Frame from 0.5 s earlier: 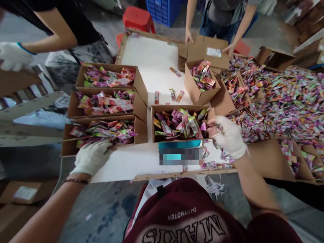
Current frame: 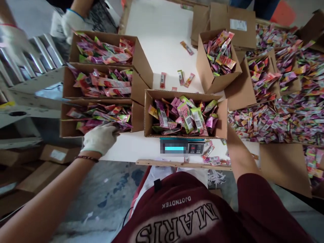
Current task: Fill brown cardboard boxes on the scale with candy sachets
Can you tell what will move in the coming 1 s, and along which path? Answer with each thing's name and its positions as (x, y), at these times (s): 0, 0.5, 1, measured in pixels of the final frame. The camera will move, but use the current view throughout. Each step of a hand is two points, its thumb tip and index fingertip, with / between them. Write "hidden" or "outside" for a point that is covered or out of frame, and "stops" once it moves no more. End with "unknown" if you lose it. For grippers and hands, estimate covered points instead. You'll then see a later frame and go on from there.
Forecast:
open cardboard box of sachets: (101, 118) (101, 109) (99, 112)
small bunch of pink sachets: hidden (230, 143) (173, 126)
left hand: (117, 132)/(117, 132) (116, 122)/(118, 119) (117, 126)/(119, 123)

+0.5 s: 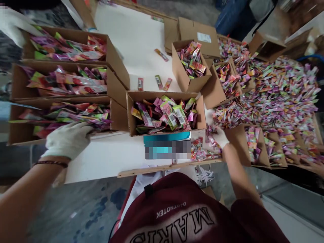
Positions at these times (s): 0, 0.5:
small bunch of pink sachets: (211, 135) (158, 121)
right hand: (210, 128)/(211, 127) (156, 114)/(161, 111)

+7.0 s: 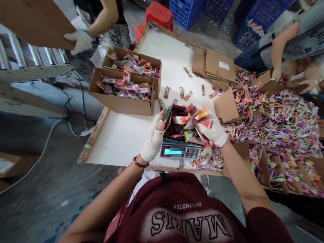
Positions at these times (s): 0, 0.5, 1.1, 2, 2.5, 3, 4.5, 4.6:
bunch of orange and red sachets: (195, 117) (262, 139) (239, 124) (186, 122) hidden hidden hidden hidden
left hand: (160, 124)/(164, 112) (138, 123)/(148, 119) (147, 124)/(154, 121) (142, 135)/(145, 134) (151, 135)/(153, 133) (151, 133)/(152, 132) (151, 144)/(151, 139) (153, 145)/(153, 140)
right hand: (193, 121)/(192, 118) (254, 142)/(259, 146) (240, 129)/(236, 124) unknown

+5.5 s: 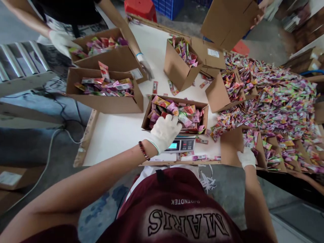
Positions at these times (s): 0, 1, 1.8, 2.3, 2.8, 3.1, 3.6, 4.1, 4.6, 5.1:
open cardboard box of sachets: (176, 115) (99, 124) (118, 93) (118, 93) (118, 93) (118, 92) (118, 93) (120, 92) (117, 92) (117, 94)
open cardboard box of sachets: (242, 148) (180, 111) stops
bunch of pink and purple sachets: hidden hidden hidden (235, 105) (215, 110) (233, 115) (179, 106) hidden hidden hidden
small bunch of mixed sachets: hidden hidden hidden hidden hidden hidden hidden (207, 146) (203, 139) (222, 125)
left hand: (175, 132)/(177, 131) (107, 140)/(106, 140) (122, 104)/(123, 103) (124, 106)/(126, 104) (124, 106)/(125, 104) stops
right hand: (239, 152)/(240, 152) (190, 125)/(188, 124) unknown

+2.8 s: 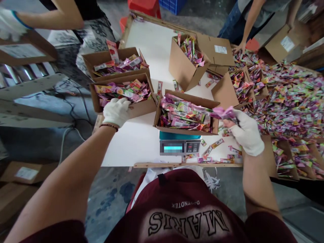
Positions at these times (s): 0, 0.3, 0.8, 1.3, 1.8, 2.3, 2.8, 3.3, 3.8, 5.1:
open cardboard box of sachets: (123, 95) (123, 94) (123, 95) (128, 94) (131, 95) (128, 97) (118, 98) stops
bunch of pink and purple sachets: (224, 113) (244, 119) (186, 109) hidden hidden hidden hidden hidden hidden hidden
small bunch of mixed sachets: hidden hidden hidden (213, 148) (209, 141) (231, 127) (182, 112) (182, 112) (182, 112) hidden
left hand: (130, 108)/(130, 106) (131, 108)/(130, 105) (131, 108)/(130, 105) (130, 108)/(129, 103) (131, 108)/(128, 103) (130, 108)/(129, 104) (136, 135)/(136, 120) (152, 167)/(154, 163) (156, 162)/(157, 158) (155, 161)/(156, 160)
right hand: (224, 121)/(223, 115) (247, 128)/(248, 131) (220, 121)/(223, 108) (207, 155)/(209, 153) (206, 142)/(206, 137) (219, 130)/(219, 124) (210, 116)/(210, 102) (199, 154)/(200, 150) unknown

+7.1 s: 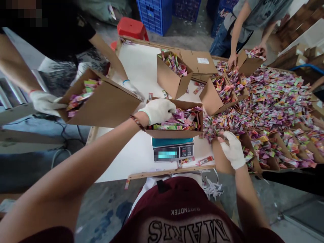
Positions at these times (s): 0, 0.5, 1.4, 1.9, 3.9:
open cardboard box of sachets: (175, 118) (175, 118) (175, 118) (173, 115) (112, 102)
open cardboard box of sachets: (233, 153) (231, 154) (233, 152) (234, 151) (182, 121)
magenta candy sachets: (176, 113) (231, 98) hidden hidden hidden
left hand: (172, 114)/(173, 115) (217, 104)/(213, 106) (199, 106)/(199, 107) (185, 133)/(184, 125) (124, 122)/(117, 112)
right hand: (220, 139)/(219, 135) (215, 112)/(216, 96) (224, 141)/(228, 133) (231, 153)/(229, 146) unknown

